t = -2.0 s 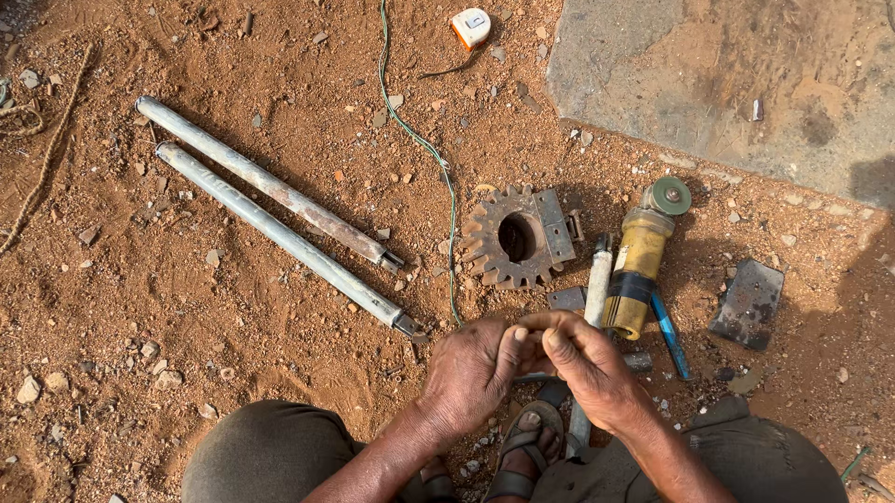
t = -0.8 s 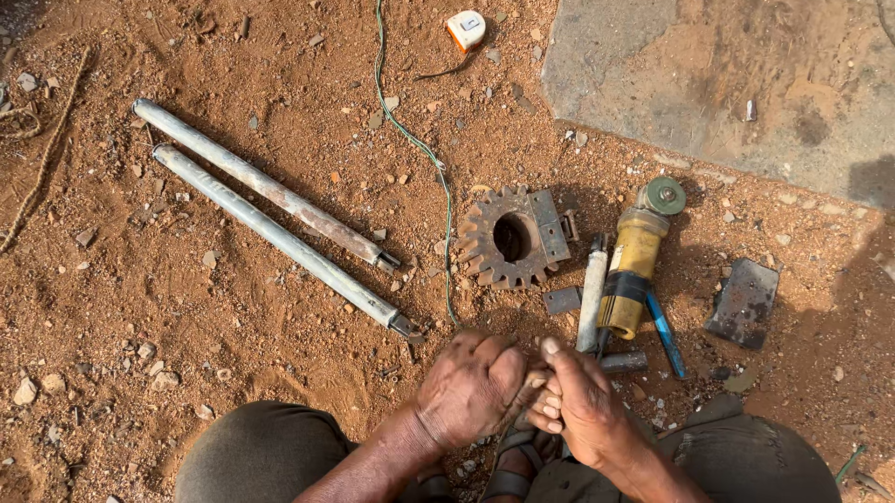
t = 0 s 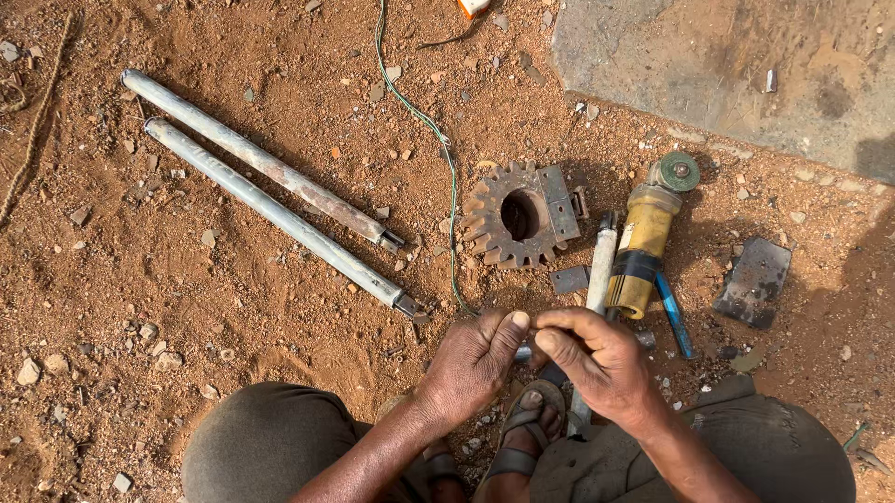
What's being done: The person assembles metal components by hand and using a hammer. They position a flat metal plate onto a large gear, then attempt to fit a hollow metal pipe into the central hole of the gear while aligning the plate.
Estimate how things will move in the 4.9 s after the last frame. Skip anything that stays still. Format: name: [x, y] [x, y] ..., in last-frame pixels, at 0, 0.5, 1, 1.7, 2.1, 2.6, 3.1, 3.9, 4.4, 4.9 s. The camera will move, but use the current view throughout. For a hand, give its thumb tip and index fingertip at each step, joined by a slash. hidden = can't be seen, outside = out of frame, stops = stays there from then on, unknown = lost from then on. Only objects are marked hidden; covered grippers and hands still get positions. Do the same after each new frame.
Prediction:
white metal pipe with welded bracket: [596, 296] [596, 296] [596, 296] [596, 296] [597, 317] [600, 302] [627, 311] [656, 384] [316, 408] [212, 369]
short flat metal plate: [569, 279] [569, 279] [569, 279] [569, 279] [569, 279] [569, 279] [569, 279] [569, 279] [569, 279] [541, 275]
small rusty bolt: [533, 328] [533, 329] [521, 334] [478, 297] [456, 279] [450, 251] [478, 261] [558, 290] [375, 311] hidden
left hand: [520, 320]/[514, 349] [519, 318]/[511, 345] [504, 328]/[499, 356] [475, 280]/[479, 300] [460, 291]/[466, 288] [453, 263]/[461, 266] [452, 264]/[460, 269] [538, 298]/[546, 296] [344, 307]/[381, 302] [301, 353]/[313, 318]
right hand: [544, 343]/[535, 322] [552, 329]/[529, 324] [544, 331]/[519, 340] [634, 251]/[637, 242] [624, 253]/[640, 223] [633, 262]/[647, 239] [719, 217]/[734, 197] [701, 358]/[735, 270] [573, 198]/[557, 177] [552, 266]/[553, 278]

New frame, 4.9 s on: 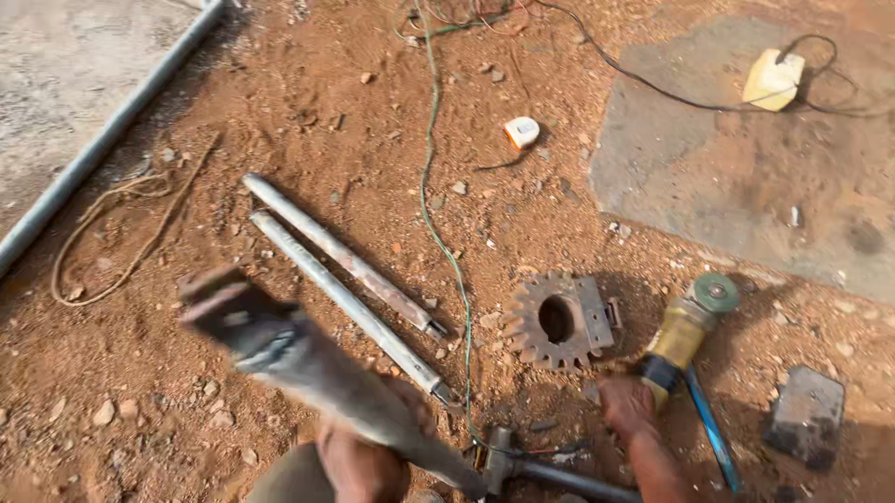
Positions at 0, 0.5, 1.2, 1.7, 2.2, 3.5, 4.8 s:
white metal pipe with welded bracket: [343, 388] [466, 387] [531, 477] [545, 452] outside hidden outside
short flat metal plate: [594, 391] [634, 345] outside [717, 484] [660, 370] [675, 419] outside
small rusty bolt: hidden hidden hidden hidden [547, 371] hidden [536, 500]
left hand: [387, 404]/[399, 377] [442, 363]/[465, 357] [509, 393]/[537, 380] [524, 384]/[533, 368] [530, 391]/[519, 373] [628, 456]/[610, 385] outside/[499, 436]
right hand: [605, 385]/[606, 397] [639, 363]/[634, 349] outside/[718, 450] [725, 462]/[696, 396] [671, 367]/[685, 358] [720, 386]/[710, 367] outside/[630, 471]

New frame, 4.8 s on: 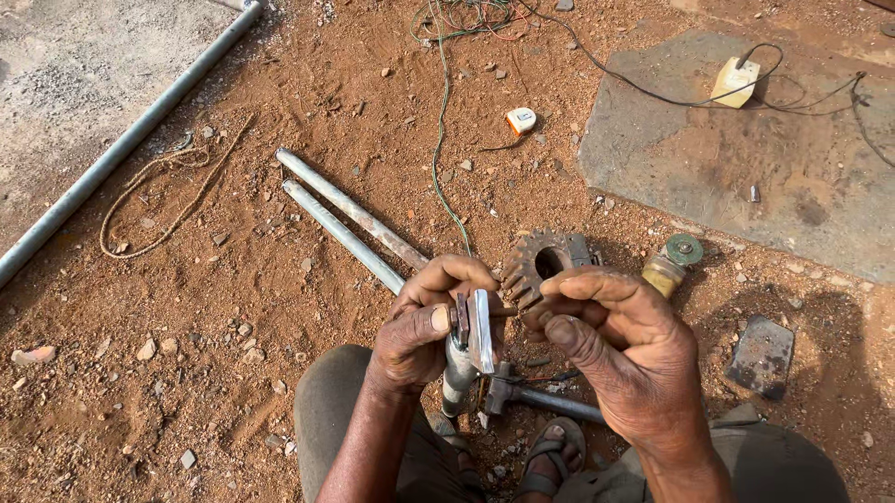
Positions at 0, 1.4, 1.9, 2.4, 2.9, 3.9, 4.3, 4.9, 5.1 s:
white metal pipe with welded bracket: [457, 374] [467, 380] [471, 394] [474, 399] [477, 399] [475, 392] [463, 389] [475, 390] [485, 383]
short flat metal plate: [481, 331] [521, 348] [501, 352] [499, 347] [517, 350] [524, 334] [532, 324] stops
small rusty bolt: [503, 312] hidden [517, 328] [516, 327] hidden hidden hidden hidden hidden
left hand: [442, 316]/[479, 283] [473, 331]/[493, 301] [461, 335]/[481, 295] [460, 334]/[479, 289] [478, 335]/[498, 304] [485, 324]/[501, 294] [490, 321]/[503, 289] [492, 332]/[502, 300] [501, 342]/[497, 296]
right hand: [566, 332]/[566, 294] [564, 300]/[527, 280] [552, 330]/[539, 297] [560, 344]/[536, 319] [548, 313]/[519, 336] [545, 299]/[522, 327] [553, 301]/[531, 298] [532, 317]/[538, 313] [535, 311]/[529, 309]

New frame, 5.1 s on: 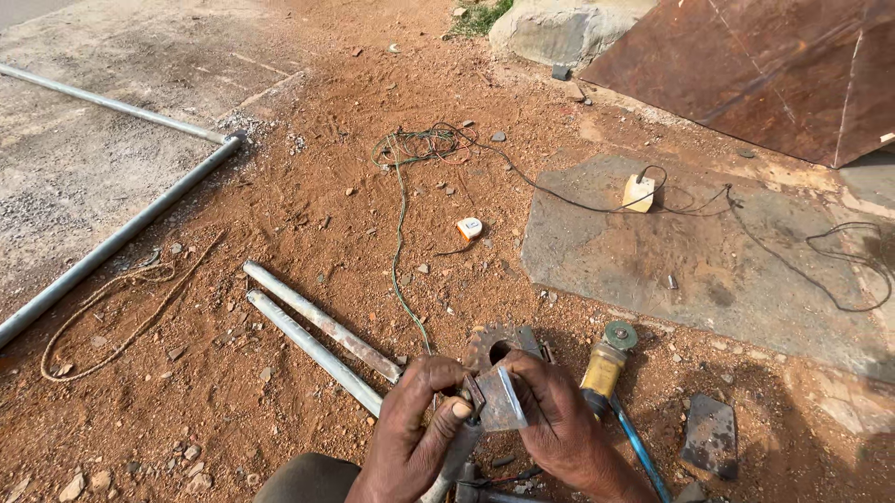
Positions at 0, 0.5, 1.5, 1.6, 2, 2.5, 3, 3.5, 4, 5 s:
white metal pipe with welded bracket: [456, 454] [459, 395] [463, 382] [464, 380] [452, 372] [452, 370] [446, 370] [442, 369] [430, 372] [442, 343]
short flat metal plate: [499, 400] [478, 403] [488, 389] [489, 388] [479, 376] [485, 376] [482, 375] [487, 372] [484, 373] [490, 352]
left hand: [468, 412]/[463, 372] [483, 436]/[451, 364] [488, 423]/[462, 358] [492, 422]/[466, 358] [481, 411]/[458, 348] [485, 412]/[460, 350] [483, 410]/[460, 346] [485, 409]/[459, 345] [484, 409]/[456, 345] [487, 391]/[458, 326]
right hand: [497, 385]/[492, 385] [491, 403]/[491, 387] [508, 378]/[509, 377] [503, 387]/[511, 374] [523, 385]/[511, 375] [505, 375]/[507, 372] [516, 373]/[515, 374] [503, 378]/[511, 370] [506, 368]/[504, 361] [514, 356]/[499, 357]

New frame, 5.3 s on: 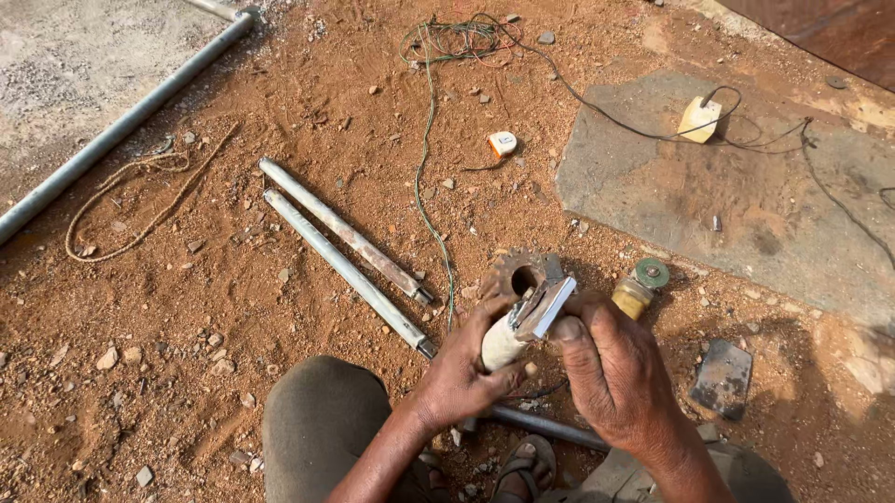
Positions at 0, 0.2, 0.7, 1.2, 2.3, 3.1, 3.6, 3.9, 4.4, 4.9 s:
white metal pipe with welded bracket: [501, 347] [516, 337] [514, 344] [548, 341] [252, 360] [265, 299] stops
short flat metal plate: [547, 307] [579, 293] [608, 292] [656, 300] [274, 297] [257, 301] stops
long flat metal plate with holes: hidden hidden hidden hidden [561, 264] [550, 292] [486, 301] [477, 262] [470, 254] [432, 215]
yellow angle grinder: [629, 299] [629, 299] [629, 299] [629, 299] [629, 299] [629, 299] [629, 299] [629, 299] [591, 271] [596, 306]
left hand: [531, 366]/[512, 301] [520, 366]/[500, 332] [526, 362]/[502, 332] [540, 388]/[528, 350] [269, 338]/[239, 319] [445, 340]/[451, 339] [473, 314]/[475, 313] [460, 269]/[461, 275] [455, 272]/[458, 273] [416, 233]/[417, 231]
right hand: [572, 322]/[565, 305] [617, 334]/[628, 272] [637, 297]/[646, 267] [661, 309]/[696, 280] [572, 321]/[574, 317] [548, 321]/[570, 313] [495, 339]/[503, 329] [627, 331]/[635, 333] [612, 376]/[647, 365] [574, 390]/[579, 383]

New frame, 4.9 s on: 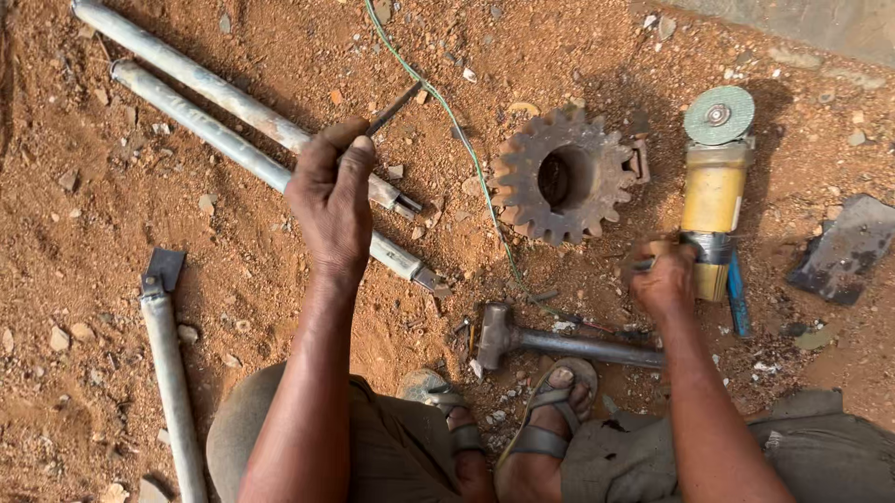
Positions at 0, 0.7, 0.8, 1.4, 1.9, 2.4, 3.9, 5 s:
long flat metal plate with holes: [389, 112] [369, 138] [380, 137] [401, 142] [414, 174] hidden [445, 237] [445, 237]
large rusty gear: [564, 177] [564, 177] [564, 177] [564, 177] [564, 177] [555, 208] [580, 304] [569, 176]
left hand: [366, 143]/[367, 127] [328, 146]/[342, 140] [338, 145]/[350, 140] [371, 147]/[378, 144] [401, 175]/[403, 178] [489, 228]/[480, 178] [538, 359]/[588, 284] [314, 98]/[316, 99]
right hand: [634, 264]/[640, 250] [580, 209]/[578, 191] [554, 201]/[541, 183] [503, 195]/[511, 171] [614, 152]/[602, 139] [560, 171]/[572, 149] [722, 215]/[694, 194] [538, 354]/[527, 320]

